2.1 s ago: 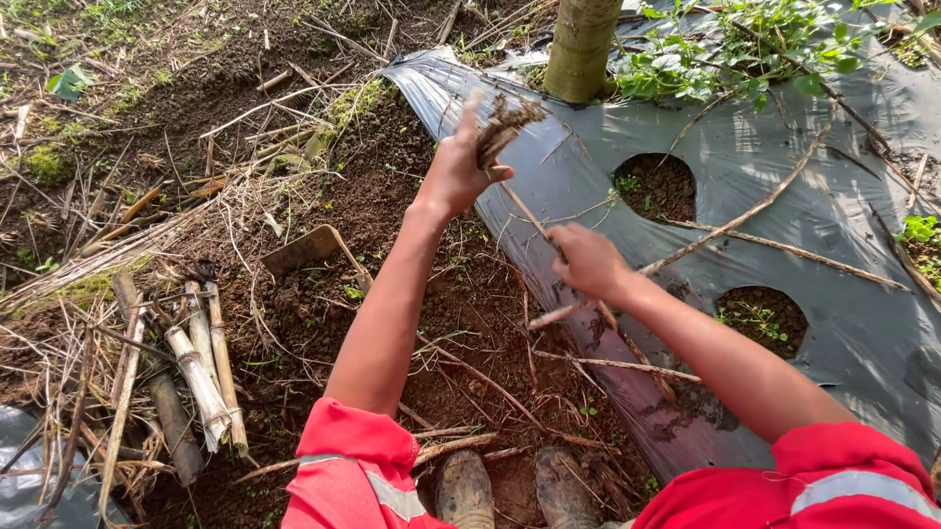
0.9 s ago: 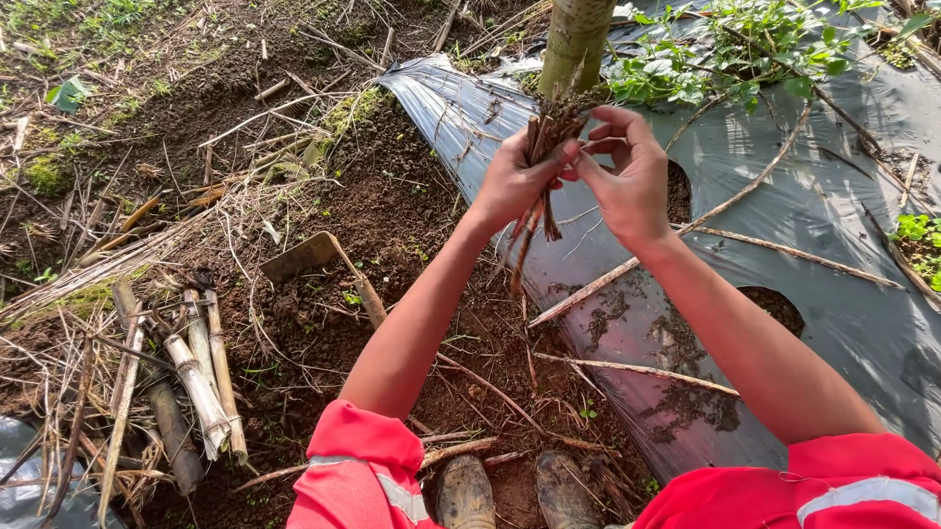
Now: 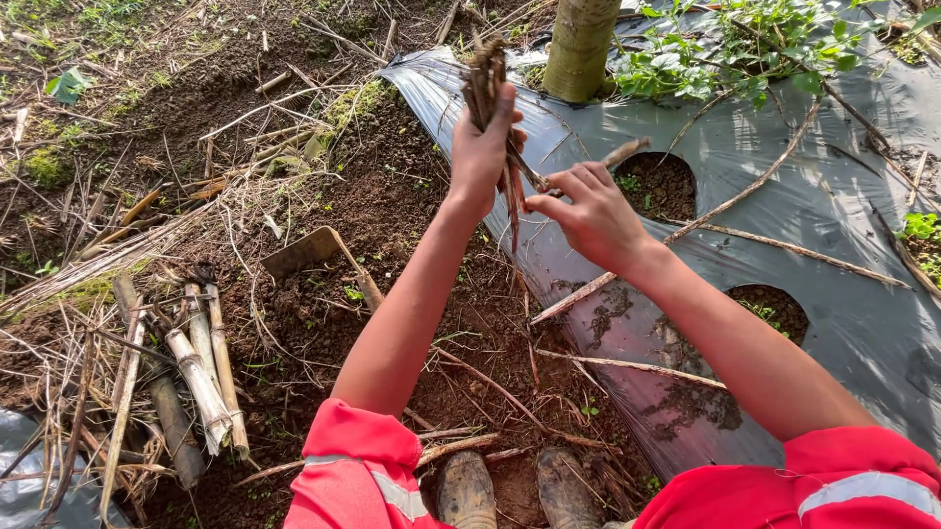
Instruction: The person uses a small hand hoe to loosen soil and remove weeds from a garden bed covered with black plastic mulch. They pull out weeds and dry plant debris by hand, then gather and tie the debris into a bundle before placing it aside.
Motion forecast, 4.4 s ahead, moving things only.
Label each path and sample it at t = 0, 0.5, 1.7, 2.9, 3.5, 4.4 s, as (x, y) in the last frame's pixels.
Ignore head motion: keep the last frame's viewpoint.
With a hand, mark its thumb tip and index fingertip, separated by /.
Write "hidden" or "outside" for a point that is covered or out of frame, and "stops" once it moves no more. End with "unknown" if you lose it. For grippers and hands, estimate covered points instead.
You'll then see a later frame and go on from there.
bundle of dry sticks: (493, 118) (537, 164) (553, 202) (479, 144) (541, 172) (523, 168)
long crooked dry stalk: (709, 216) (709, 216) (728, 173) hidden hidden hidden
left hand: (510, 92)/(516, 106) (572, 170)/(559, 161) (575, 228)/(561, 213) (503, 111)/(498, 125) (574, 175)/(560, 175) (552, 158)/(547, 160)
right hand: (552, 200)/(531, 203) (536, 226)/(535, 227) (588, 217)/(593, 206) (566, 201)/(541, 168) (572, 201)/(587, 173) (557, 194)/(555, 187)

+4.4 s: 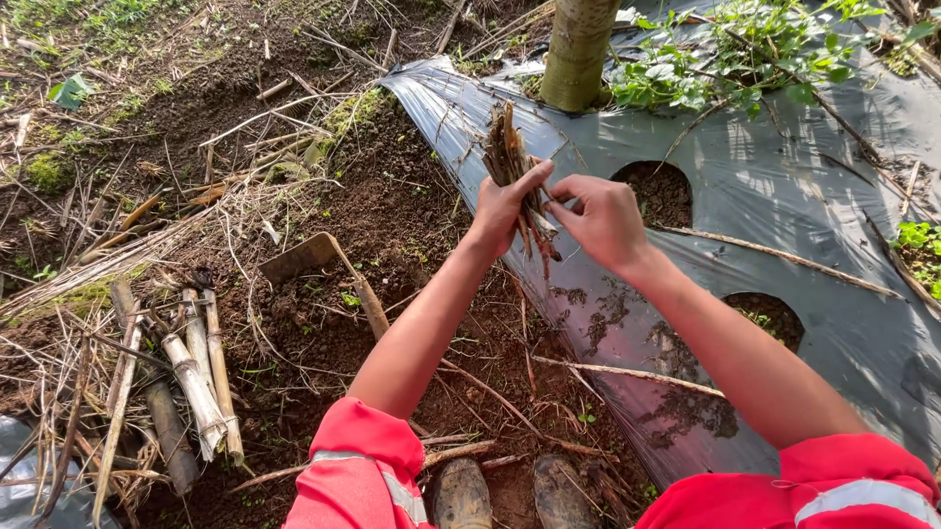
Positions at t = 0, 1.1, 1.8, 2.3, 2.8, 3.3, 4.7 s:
bundle of dry sticks: (518, 176) (556, 244) (558, 242) (558, 241) (558, 242) (561, 242) (534, 226)
left hand: (546, 166)/(541, 168) (551, 264)/(547, 244) (552, 261)/(549, 242) (556, 261)/(548, 243) (554, 261)/(548, 242) (555, 263)/(549, 244) (571, 228)/(551, 224)
right hand: (551, 201)/(549, 195) (648, 175)/(653, 173) (644, 188)/(644, 182) (649, 194)/(652, 184) (635, 184)/(638, 168) (648, 219)/(649, 201) (566, 255)/(569, 212)

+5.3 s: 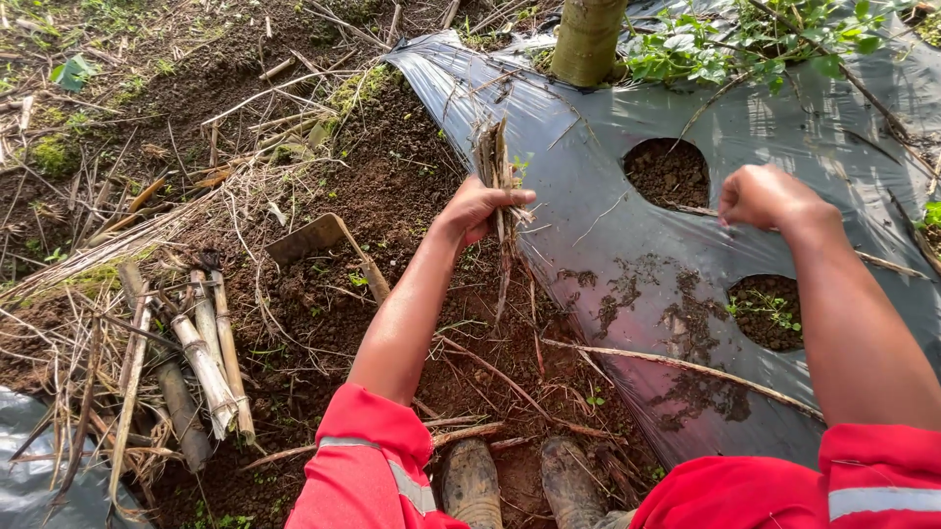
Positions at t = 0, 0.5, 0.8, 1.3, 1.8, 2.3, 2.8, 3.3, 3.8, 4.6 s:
bundle of dry sticks: (500, 184) (504, 185) (515, 185) (558, 188) (285, 207) (212, 322) (219, 314) stops
slender dry stalk: (779, 232) (785, 229) (758, 228) (586, 160) hidden hidden hidden hidden hidden hidden
left hand: (531, 197)/(522, 178) (529, 201)/(535, 195) (539, 203)/(543, 190) (592, 199)/(581, 182) (313, 169)/(226, 156) (253, 282)/(196, 280) (313, 247)/(283, 238) (507, 120)/(502, 107) (524, 73)/(523, 61) (547, 65)/(554, 64)
right hand: (732, 220)/(729, 224) (748, 238)/(762, 220) (737, 215)/(740, 222) (578, 161)/(587, 155) (441, 304)/(442, 290) (434, 280)/(435, 273) (529, 167)/(530, 163) (680, 161)/(694, 131) (710, 153)/(737, 121) (699, 151)/(726, 119)

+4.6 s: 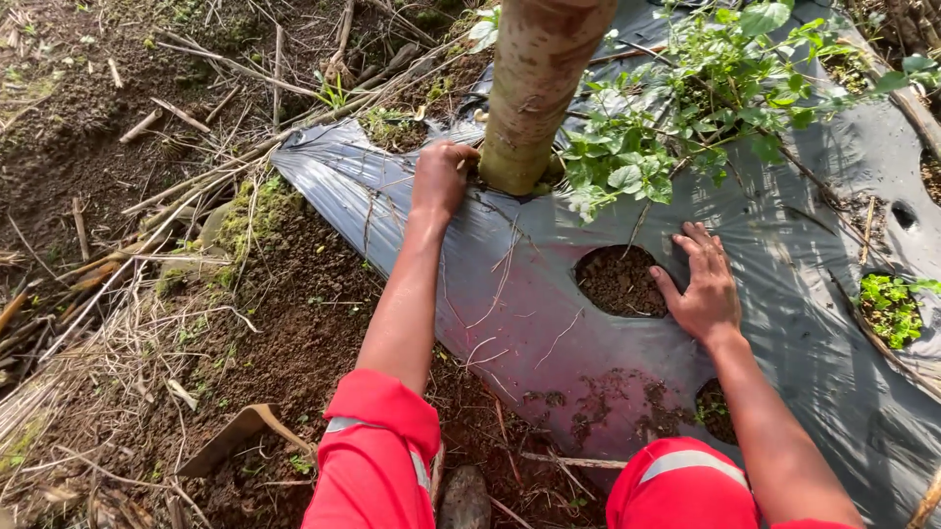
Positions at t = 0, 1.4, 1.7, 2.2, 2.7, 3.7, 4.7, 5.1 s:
leafy green weed: (625, 154) (625, 154) (625, 154) (617, 157) (647, 220) (729, 220) (766, 222) (783, 219)
left hand: (472, 163)/(480, 162) (456, 177)/(464, 169) (496, 207)/(509, 196) (561, 246)/(564, 244) (614, 230)/(616, 229) (648, 208)/(640, 221) (786, 235)/(767, 169) (731, 207)/(703, 201)
right hand: (651, 270)/(676, 238) (666, 287)/(682, 250) (659, 290)/(661, 284) (615, 210)/(614, 212) (629, 237)/(608, 257) (857, 232)/(809, 265) (753, 250)/(745, 247) (790, 254)/(760, 260)

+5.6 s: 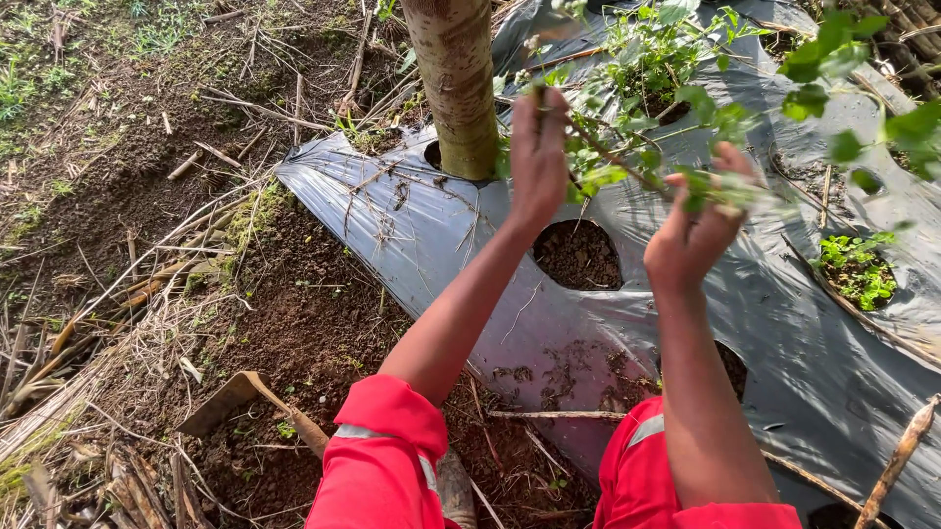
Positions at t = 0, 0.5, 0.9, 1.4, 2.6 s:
leafy green weed: (662, 169) (604, 169) (609, 169) (588, 150) (489, 144)
left hand: (553, 97)/(567, 106) (456, 88)/(442, 92) (489, 99)/(509, 113) (567, 113)/(571, 125) (499, 148)/(491, 152)
right hand: (692, 176)/(718, 150) (592, 197)/(572, 183) (609, 187)/(593, 165) (575, 215)/(570, 232) (511, 124)/(512, 121)

